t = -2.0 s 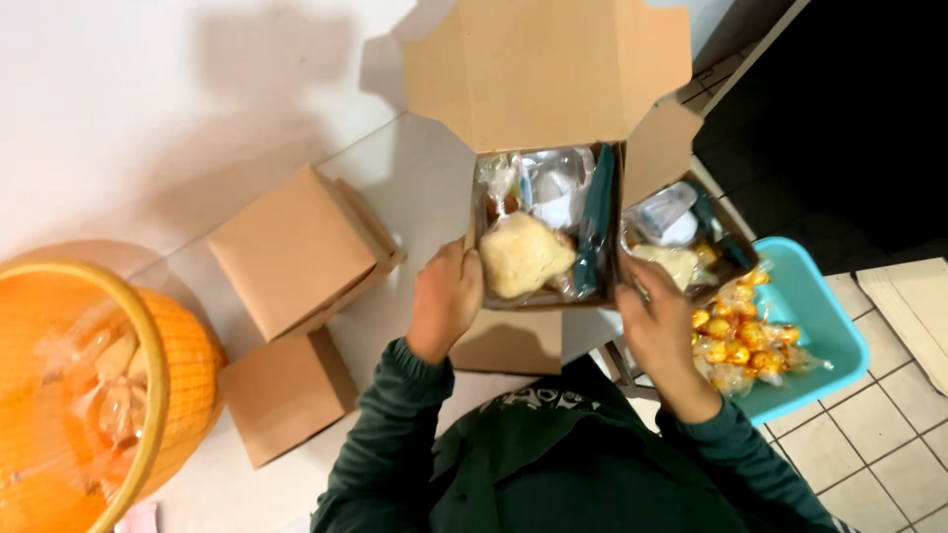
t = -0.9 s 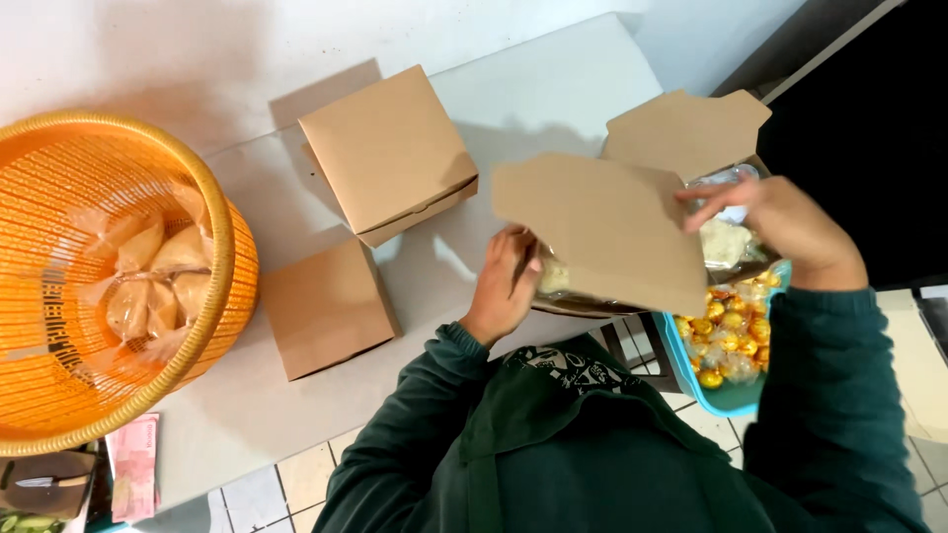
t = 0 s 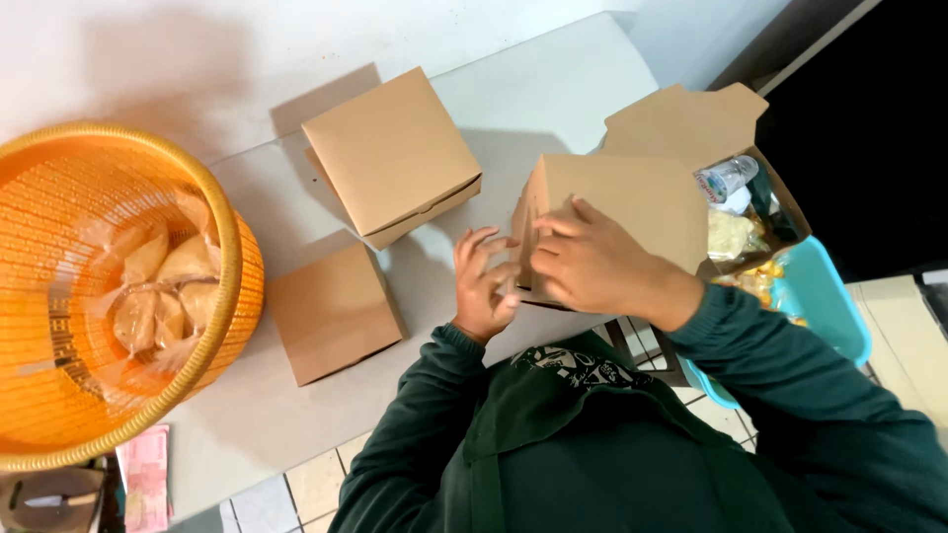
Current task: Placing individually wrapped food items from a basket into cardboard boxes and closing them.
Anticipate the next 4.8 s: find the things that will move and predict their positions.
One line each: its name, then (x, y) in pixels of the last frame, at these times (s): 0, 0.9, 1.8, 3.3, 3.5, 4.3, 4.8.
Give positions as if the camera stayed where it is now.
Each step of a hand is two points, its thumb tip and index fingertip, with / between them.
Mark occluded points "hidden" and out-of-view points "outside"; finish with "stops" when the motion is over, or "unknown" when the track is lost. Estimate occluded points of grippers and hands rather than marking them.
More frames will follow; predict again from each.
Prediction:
left hand: (531, 297)/(523, 261) (572, 295)/(550, 205) (573, 260)/(558, 185) (569, 275)/(561, 200) (567, 275)/(561, 201) (559, 275)/(558, 199) (563, 280)/(552, 202)
right hand: (545, 284)/(539, 262) (668, 275)/(679, 235) (708, 231)/(698, 213) (691, 244)/(706, 220) (680, 255)/(692, 227) (648, 277)/(645, 245) (660, 276)/(682, 223)

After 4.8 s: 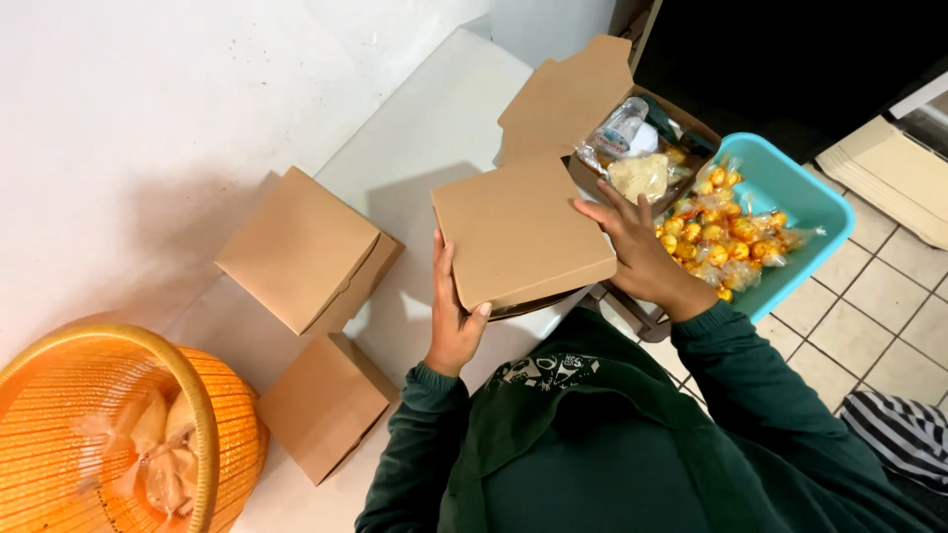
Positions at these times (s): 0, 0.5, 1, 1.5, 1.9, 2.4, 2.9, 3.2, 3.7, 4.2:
brown cardboard meal box: (523, 237) (515, 248) (490, 250) (475, 251) (480, 250) (498, 237) (500, 228) (495, 221) (487, 229) (491, 235)
left hand: (491, 303)/(449, 240) (492, 307)/(447, 257) (497, 302)/(450, 259) (493, 312)/(453, 265) (496, 309)/(476, 275) (492, 307)/(483, 282) (482, 307)/(475, 282) (479, 306)/(471, 279) (474, 308)/(464, 284) (467, 309)/(469, 289)
right hand: (582, 259)/(577, 203) (600, 266)/(577, 222) (523, 318)/(481, 268) (492, 320)/(458, 305) (546, 312)/(513, 272) (579, 298)/(558, 247) (581, 280)/(569, 263) (574, 286)/(564, 263) (567, 291)/(560, 278) (576, 300)/(570, 292)

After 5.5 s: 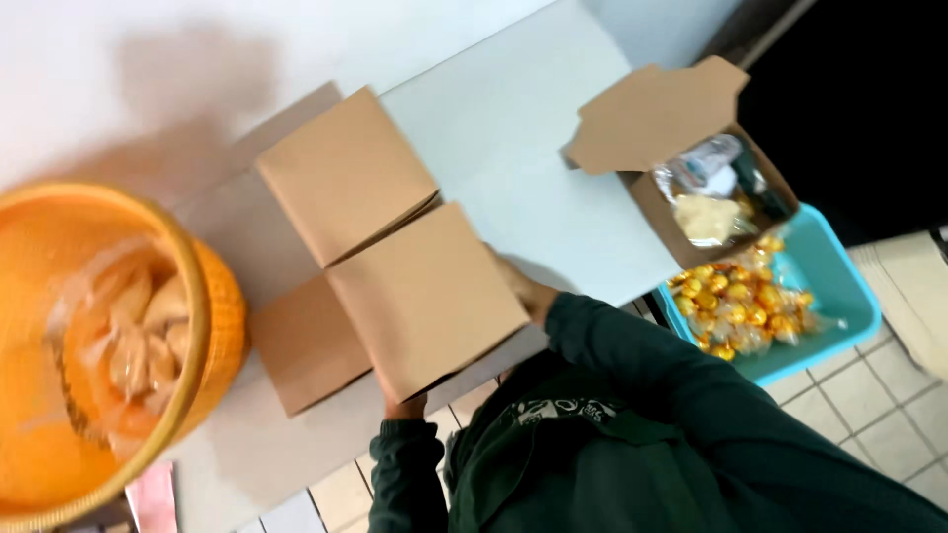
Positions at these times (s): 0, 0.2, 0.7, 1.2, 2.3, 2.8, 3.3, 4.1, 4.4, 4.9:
brown cardboard meal box: (427, 299) (407, 299) (401, 306) stops
brown cardboard meal box: (714, 195) (714, 195) (725, 196) (629, 240) (588, 244) (595, 241) (605, 242) (604, 241) (618, 231) (626, 225)
left hand: (386, 344)/(396, 323) (376, 369)/(379, 341) (505, 349)/(510, 357) (582, 250)/(567, 222) (553, 272)/(522, 240) (556, 283)/(533, 253) (575, 301)/(551, 261) (562, 316)/(551, 289) (576, 286)/(540, 241) (601, 294)/(558, 243)
right hand: (473, 253)/(454, 244) (471, 249)/(458, 244) (670, 261)/(670, 258) (633, 234)/(625, 211) (611, 194)/(620, 172) (731, 135)/(656, 129) (591, 305)/(542, 252) (565, 292)/(555, 281) (612, 281)/(578, 243) (669, 244)/(666, 211)

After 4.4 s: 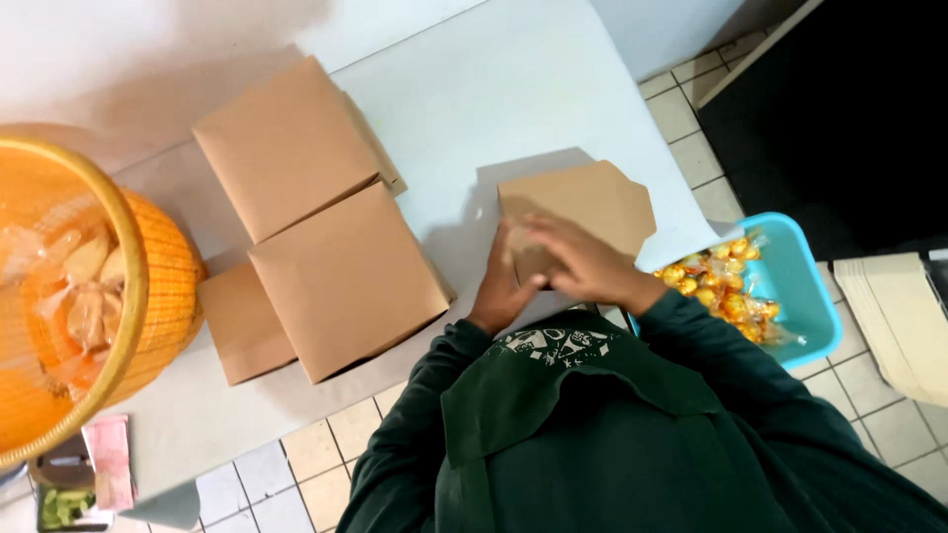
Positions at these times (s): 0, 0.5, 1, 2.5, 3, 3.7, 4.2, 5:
brown cardboard meal box: (567, 225) (573, 222) (573, 219) (570, 222) (570, 219) (569, 222) (571, 226) (513, 216)
left hand: (531, 275)/(500, 226) (558, 285)/(521, 229) (551, 282)/(518, 228) (541, 289)/(520, 232) (541, 289)/(524, 233) (531, 283)/(521, 232) (528, 243)/(493, 226) (480, 357)/(405, 282)
right hand: (562, 274)/(530, 233) (631, 241)/(632, 206) (625, 243)/(629, 213) (639, 246)/(629, 214) (637, 246)/(630, 205) (618, 286)/(609, 262) (620, 250)/(626, 224) (614, 205)/(591, 165)

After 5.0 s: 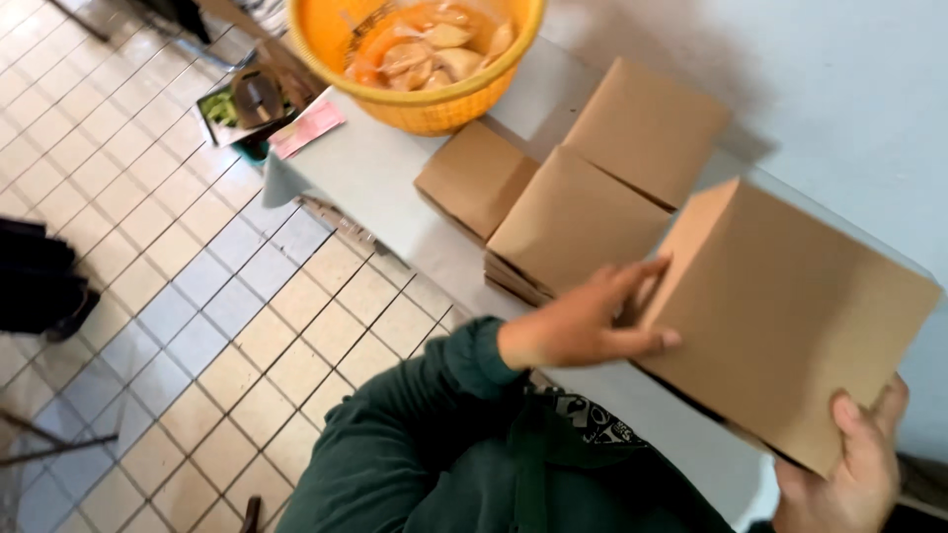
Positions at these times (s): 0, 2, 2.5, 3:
orange plastic basket of wrapped crackers: (418, 44) (418, 44) (99, 28) outside
left hand: (666, 348)/(660, 261) (37, 180)/(80, 174) outside outside

